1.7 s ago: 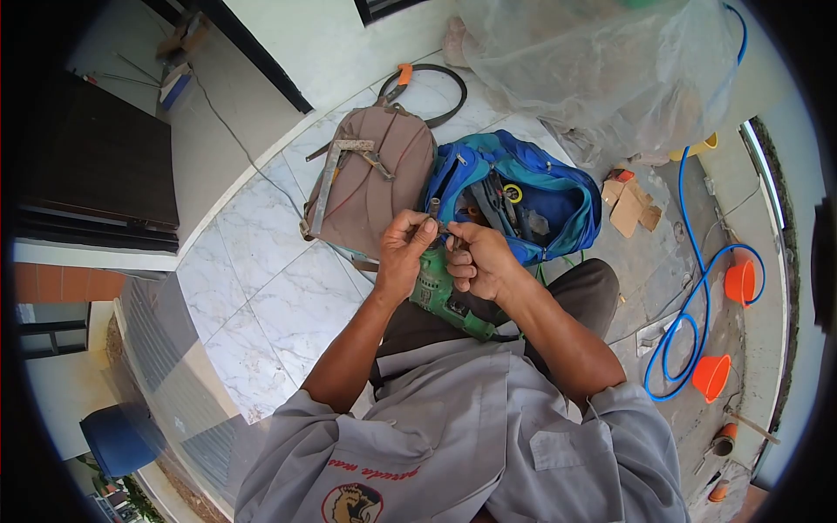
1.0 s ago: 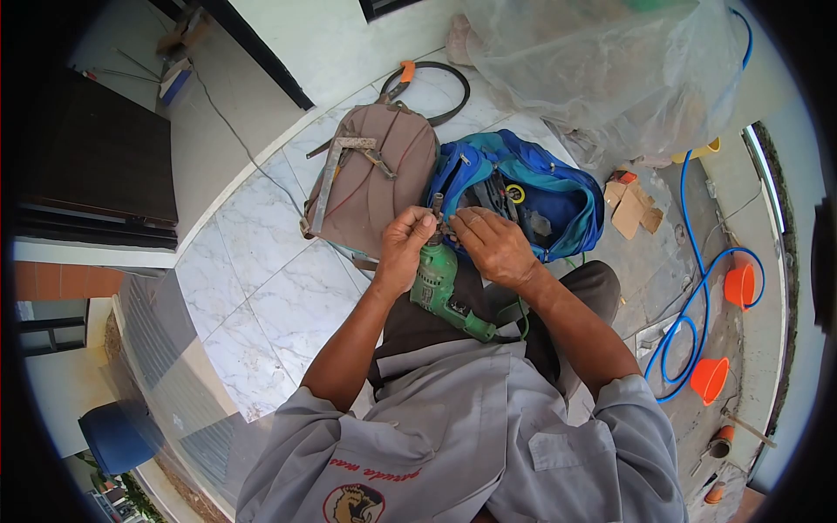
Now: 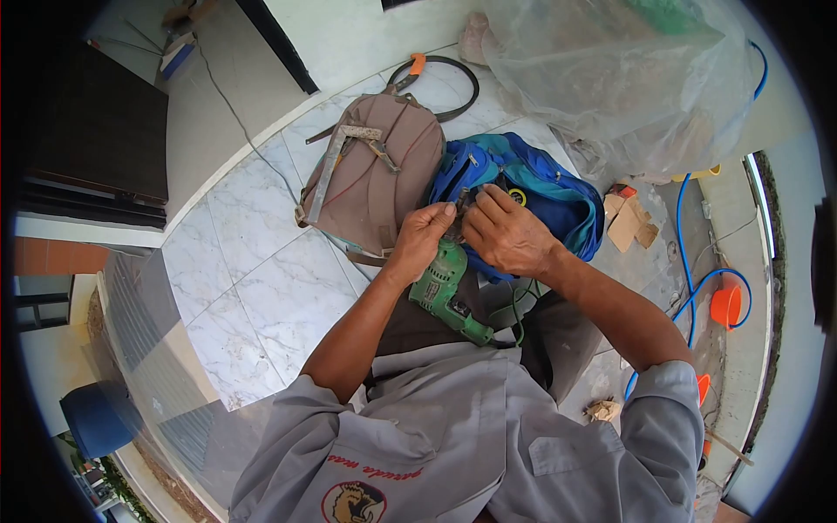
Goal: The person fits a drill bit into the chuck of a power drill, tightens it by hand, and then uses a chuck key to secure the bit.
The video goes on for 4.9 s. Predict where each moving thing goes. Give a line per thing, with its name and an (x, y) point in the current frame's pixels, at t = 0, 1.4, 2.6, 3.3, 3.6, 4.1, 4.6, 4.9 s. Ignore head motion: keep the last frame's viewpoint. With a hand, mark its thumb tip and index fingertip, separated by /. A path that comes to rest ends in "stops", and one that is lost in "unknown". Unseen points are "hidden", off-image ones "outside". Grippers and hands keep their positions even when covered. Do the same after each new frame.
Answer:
green power drill: (442, 282) (440, 279) (441, 302) (440, 293) (437, 289) (451, 315) (454, 325) (459, 328)
metal chuck key: (464, 212) (469, 227) (459, 270) (451, 240) (444, 230) (448, 246) stops
left hand: (451, 207)/(456, 226) (442, 220)/(451, 216) (435, 247)/(446, 241) (433, 234)/(452, 233) (427, 223)/(447, 223) (428, 230)/(450, 247) (438, 240)/(450, 260) (445, 242)/(458, 261)
right hand: (478, 237)/(477, 224) (480, 237)/(478, 224) (455, 252)/(455, 277) (468, 255)/(463, 236) (461, 243)/(453, 225) (456, 256)/(459, 246) (454, 261)/(468, 263) (459, 257)/(473, 269)

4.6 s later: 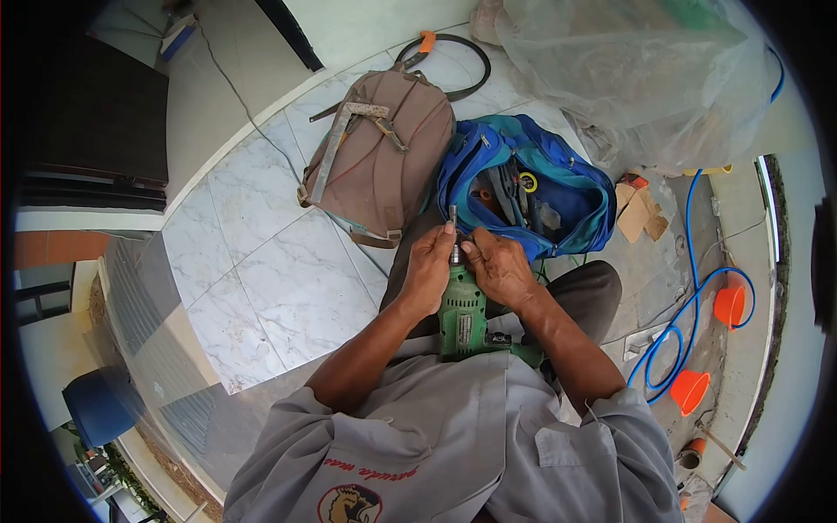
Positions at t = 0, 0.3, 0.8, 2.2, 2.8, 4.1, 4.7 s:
green power drill: (462, 314) (467, 317) (460, 284) (454, 289) (449, 295) (441, 309) (441, 311)
metal chuck key: (459, 235) (459, 238) (460, 244) (467, 252) (470, 267) (448, 248) (450, 252)
left hand: (448, 224)/(460, 245) (455, 226)/(468, 247) (445, 237)/(455, 230) (445, 263)/(460, 236) (458, 269)/(467, 240) (435, 237)/(451, 241) (439, 245)/(446, 241)
right hand: (464, 246)/(479, 249) (470, 243)/(484, 256) (467, 244)/(476, 259) (468, 256)/(471, 281) (471, 260)/(469, 265) (463, 264)/(460, 245) (454, 259)/(466, 258)

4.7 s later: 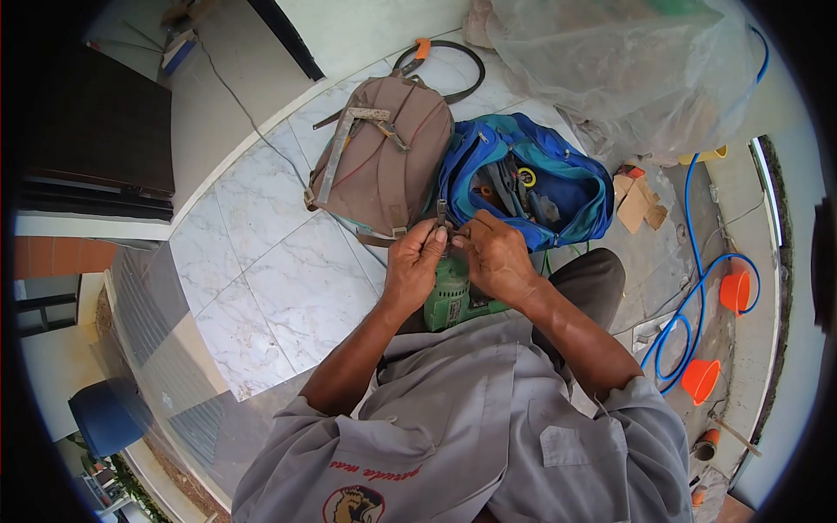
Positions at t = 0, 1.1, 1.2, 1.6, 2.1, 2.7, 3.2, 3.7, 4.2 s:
metal chuck key: (454, 237) (484, 238) (486, 236) (456, 234) (448, 231) hidden hidden hidden hidden
left hand: (442, 231)/(449, 228) (433, 238)/(449, 228) (428, 233)/(447, 225) (425, 227)/(446, 227) (428, 218)/(452, 223) (435, 219)/(448, 228) (439, 224)/(442, 232) (430, 225)/(448, 237) (425, 221)/(447, 232)
right hand: (458, 243)/(469, 241) (489, 247)/(481, 231) (488, 243)/(483, 226) (475, 253)/(467, 231) (471, 254)/(459, 230) (460, 246)/(460, 235) (455, 247)/(456, 243) (453, 252)/(455, 250) (451, 252)/(454, 251)

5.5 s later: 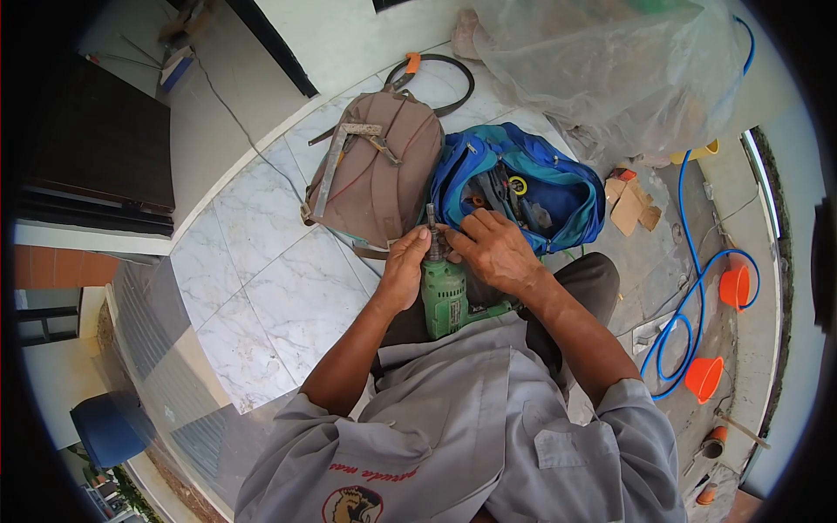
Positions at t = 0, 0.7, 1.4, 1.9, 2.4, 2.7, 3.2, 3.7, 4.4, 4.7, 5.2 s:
metal chuck key: (443, 238) hidden hidden hidden (445, 255) stops
left hand: (427, 231)/(450, 231) (436, 229)/(438, 242) (441, 238)/(443, 244) (440, 236)/(448, 245) (410, 240)/(434, 230) (371, 216)/(388, 201) unknown
right hand: (458, 256)/(449, 234) (448, 250)/(446, 227) (460, 256)/(461, 248) (457, 257)/(458, 250) (429, 266)/(440, 262) (423, 272)/(447, 273) (424, 271)/(449, 275) (426, 270)/(450, 273) stops

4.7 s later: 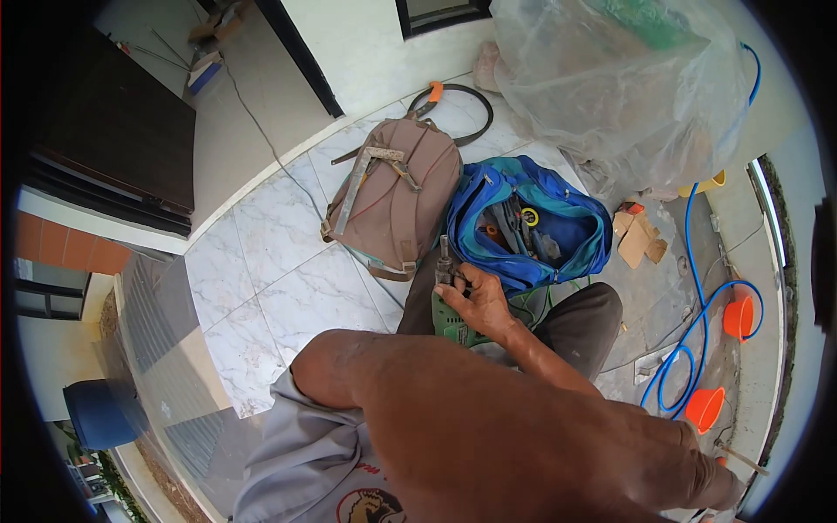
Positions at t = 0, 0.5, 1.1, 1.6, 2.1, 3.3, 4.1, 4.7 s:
green power drill: (451, 322) (456, 332) (455, 323) (454, 314) (463, 283) (566, 360) (567, 368) (574, 367)
metal chuck key: (459, 281) (459, 282) (460, 282) (459, 270) (543, 236) (625, 331) (607, 335) (613, 335)
left hand: outside/(635, 511) (531, 267)/(533, 134) (390, 306)/(396, 328) (436, 260)/(454, 256) (438, 215)/(441, 217) (590, 316)/(593, 319) (592, 329)/(607, 326) (601, 317)/(611, 330)
right hand: (439, 288)/(462, 292) (442, 288)/(464, 290) (440, 290)/(463, 290) (462, 275)/(473, 271) (538, 241)/(539, 232) (624, 338)/(630, 331) (602, 352)/(610, 343) (610, 353)/(619, 338)

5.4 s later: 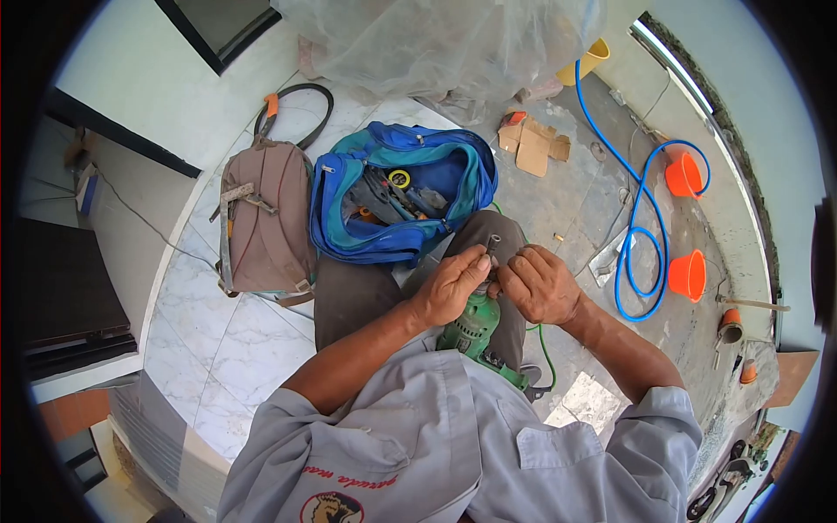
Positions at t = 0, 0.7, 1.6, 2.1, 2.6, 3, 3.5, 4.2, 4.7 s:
green power drill: (472, 328) (459, 336) (449, 322) (452, 321) (454, 321) (448, 329) (440, 331) (435, 332) (437, 319)
metal chuck key: (496, 272) hidden (474, 278) (466, 268) hidden hidden hidden hidden (437, 265)
left hand: (484, 259)/(497, 266) (477, 268)/(481, 277) (444, 263)/(460, 259) (448, 258)/(470, 253) (454, 262)/(464, 256) (453, 261)/(461, 258) (442, 263)/(451, 263) (435, 261)/(445, 263) (421, 251)/(438, 252)
right hand: (497, 287)/(507, 274) (475, 288)/(487, 291) (485, 288)/(478, 265) (481, 285)/(473, 260) (470, 279)/(474, 273) (468, 281)/(469, 278) (453, 281)/(455, 281) (444, 279)/(449, 280) (436, 272)/(446, 268)

